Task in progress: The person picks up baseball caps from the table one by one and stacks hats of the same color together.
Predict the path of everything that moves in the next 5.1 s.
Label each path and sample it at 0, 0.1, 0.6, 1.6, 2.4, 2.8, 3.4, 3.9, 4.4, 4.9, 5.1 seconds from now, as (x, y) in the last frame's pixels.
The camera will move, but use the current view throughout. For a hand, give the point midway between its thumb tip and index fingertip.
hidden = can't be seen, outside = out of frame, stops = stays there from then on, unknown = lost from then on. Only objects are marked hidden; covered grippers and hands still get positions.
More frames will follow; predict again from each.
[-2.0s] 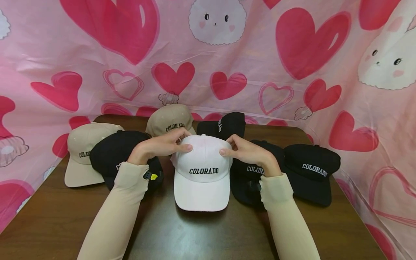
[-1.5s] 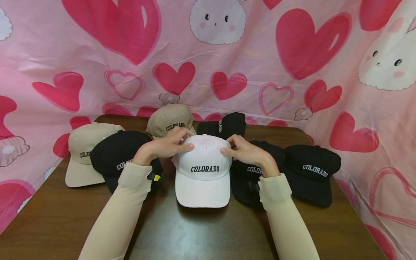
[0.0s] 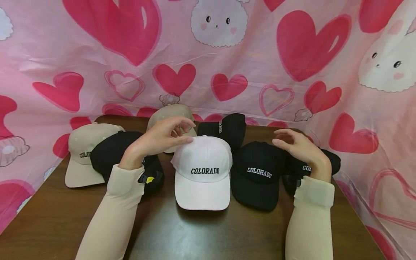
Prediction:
black Colorado baseball cap: (257, 175) (257, 175) (258, 175) (276, 164) (273, 177) (274, 180) (272, 183) (266, 180) stops
left hand: (192, 136) (196, 137) (211, 144) (248, 136) (268, 155) (273, 152) (268, 156) (260, 154) (258, 145) (264, 145) (267, 150)
right hand: (275, 138) (277, 141) (273, 154) (287, 142) (289, 153) (290, 151) (283, 159) (276, 156) (277, 149) (313, 141) (326, 145)

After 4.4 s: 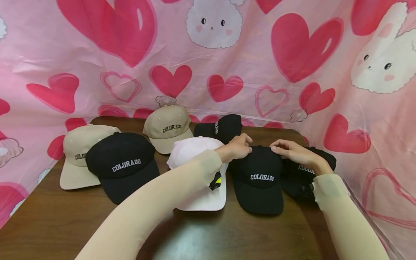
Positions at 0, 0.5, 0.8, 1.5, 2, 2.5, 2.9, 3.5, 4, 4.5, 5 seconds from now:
black Colorado baseball cap: (303, 176) (303, 176) (303, 176) (309, 178) (312, 175) (321, 162) (316, 168) (288, 185) (281, 189) (277, 186) (271, 178)
left hand: (253, 146) (259, 146) (262, 151) (262, 157) (262, 156) (263, 154) (264, 144) (280, 152) (274, 169) (272, 152) (263, 145)
right hand: (273, 149) (307, 142) (320, 145) (327, 155) (337, 149) (342, 138) (341, 141) (309, 158) (302, 160) (304, 152) (292, 147)

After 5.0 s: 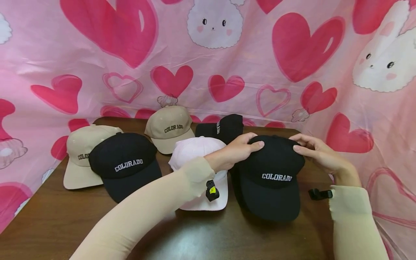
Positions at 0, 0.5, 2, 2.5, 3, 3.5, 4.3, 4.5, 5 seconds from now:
black Colorado baseball cap: (272, 177) (262, 177) (267, 181) stops
left hand: (265, 145) (257, 148) (256, 153) (253, 152) (240, 135) (203, 128) (190, 136) unknown
right hand: (294, 146) (282, 153) (291, 155) (293, 154) (293, 140) (260, 122) (240, 130) (237, 128) (240, 118)

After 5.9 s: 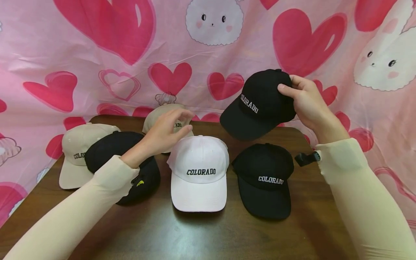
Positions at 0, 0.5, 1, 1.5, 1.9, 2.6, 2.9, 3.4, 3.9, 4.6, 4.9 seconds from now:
black Colorado baseball cap: (259, 104) (266, 135) (277, 174) (268, 172) (276, 175) (278, 182) (276, 182) (276, 185) (270, 182) stops
left hand: (191, 122) (218, 115) (247, 125) (251, 144) (263, 141) (265, 150) (263, 152) (262, 153) (257, 151) (255, 153) (255, 154)
right hand: (278, 83) (285, 109) (284, 140) (290, 143) (301, 143) (295, 155) (302, 161) (303, 165) (292, 162) stops

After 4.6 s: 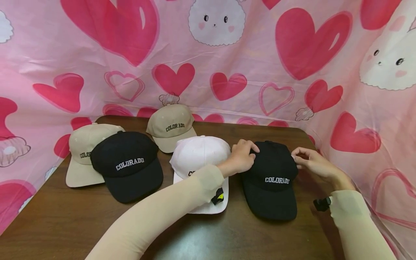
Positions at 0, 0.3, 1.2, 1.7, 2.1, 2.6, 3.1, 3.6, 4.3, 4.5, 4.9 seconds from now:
black Colorado baseball cap: (271, 181) (271, 180) (261, 189) stops
black Colorado baseball cap: (127, 165) (127, 165) (127, 165) (127, 165) (127, 165) (127, 165) (127, 165) (132, 165) (131, 155) (136, 146) (157, 157)
left hand: (258, 154) (257, 155) (238, 129) (170, 119) (134, 117) (114, 127) (112, 133) (112, 142) (114, 129) (107, 123) (123, 129)
right hand: (293, 160) (294, 160) (299, 141) (285, 135) (262, 139) (238, 147) (221, 158) (220, 160) (221, 159) (221, 158) (223, 151)

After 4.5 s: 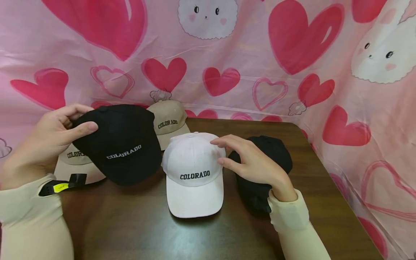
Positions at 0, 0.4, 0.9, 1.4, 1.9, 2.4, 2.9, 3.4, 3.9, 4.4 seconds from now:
black Colorado baseball cap: (120, 144) (141, 156) (181, 181) (195, 187) (230, 183) (265, 176) (278, 175) (271, 176) (269, 174) (267, 172)
left hand: (94, 121) (111, 127) (167, 148) (188, 156) (208, 164) (251, 147) (269, 144) (261, 147) (258, 146) (255, 148)
right hand: (215, 154) (217, 147) (213, 145) (215, 163) (253, 157) (291, 148) (302, 148) (292, 151) (288, 151) (288, 149)

